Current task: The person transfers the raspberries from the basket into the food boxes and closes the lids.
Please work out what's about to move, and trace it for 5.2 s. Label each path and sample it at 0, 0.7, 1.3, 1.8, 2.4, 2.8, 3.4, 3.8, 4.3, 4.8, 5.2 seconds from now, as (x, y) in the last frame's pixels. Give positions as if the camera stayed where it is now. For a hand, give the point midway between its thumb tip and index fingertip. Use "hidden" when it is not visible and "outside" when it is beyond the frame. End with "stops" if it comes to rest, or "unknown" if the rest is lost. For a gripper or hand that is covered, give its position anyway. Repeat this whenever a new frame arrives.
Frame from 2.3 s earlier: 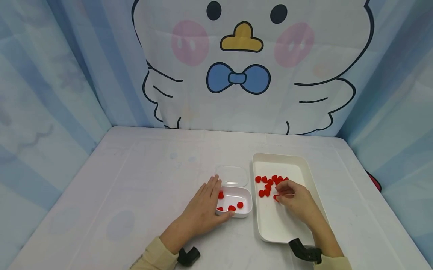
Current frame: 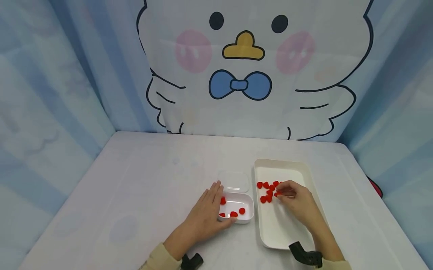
red raspberry: (277, 194) (274, 193) (273, 190) (269, 188) (258, 189) (243, 194) (233, 197) (228, 204) stops
right hand: (278, 191) (276, 190) (275, 188) (270, 186) (260, 186) (245, 191) (235, 196) (234, 198) (240, 194) (252, 187) (268, 185)

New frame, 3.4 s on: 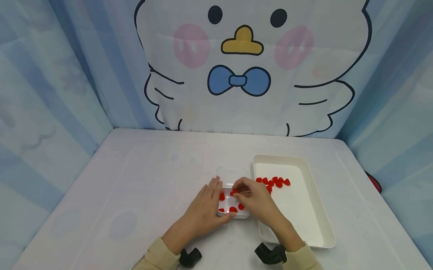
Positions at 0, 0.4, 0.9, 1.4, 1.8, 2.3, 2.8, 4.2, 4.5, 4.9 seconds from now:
right hand: (234, 192) (233, 194) (239, 189) (251, 183) (267, 181) (282, 175) (290, 174) (287, 178) stops

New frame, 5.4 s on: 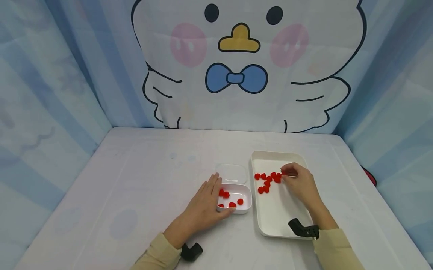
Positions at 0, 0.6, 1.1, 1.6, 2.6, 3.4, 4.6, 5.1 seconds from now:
red raspberry: (283, 173) (274, 172) (265, 173) (259, 175) (242, 184) (227, 205) stops
right hand: (283, 172) (275, 169) (267, 170) (260, 172) (243, 180) (235, 188) (260, 173) (266, 175)

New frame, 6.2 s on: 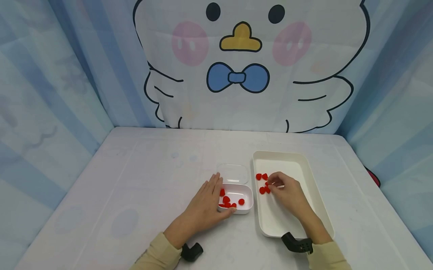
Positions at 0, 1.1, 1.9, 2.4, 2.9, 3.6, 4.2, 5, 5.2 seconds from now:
red raspberry: (268, 190) (270, 192) (270, 188) (265, 183) (257, 182) (242, 187) (236, 191) (234, 199) (234, 199)
right hand: (269, 182) (268, 188) (268, 181) (264, 179) (256, 178) (240, 184) (235, 190) stops

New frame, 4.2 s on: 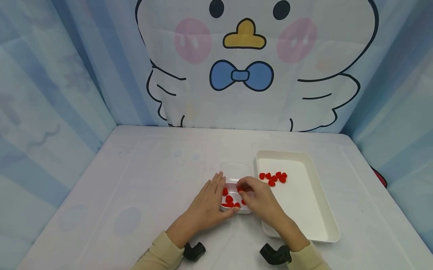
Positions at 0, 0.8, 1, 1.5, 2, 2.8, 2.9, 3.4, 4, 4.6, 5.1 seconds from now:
red raspberry: (239, 191) (237, 199) stops
right hand: (238, 189) (236, 190) (238, 188) (249, 181) (263, 178) (266, 183) (266, 184) (266, 186) (266, 187) (266, 186) (267, 183)

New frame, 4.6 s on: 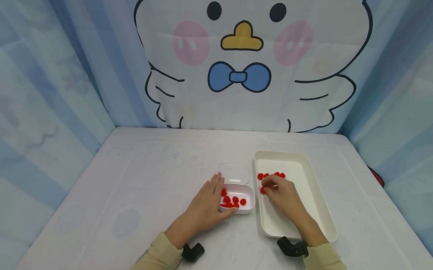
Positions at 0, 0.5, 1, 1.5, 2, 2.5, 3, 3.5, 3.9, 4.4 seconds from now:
red raspberry: (262, 191) (262, 187) (259, 183) (247, 185) (237, 189) (229, 193) stops
right hand: (264, 186) (265, 183) (262, 178) (248, 181) (239, 186) (237, 187) (243, 183) (258, 176) (269, 170) (279, 166)

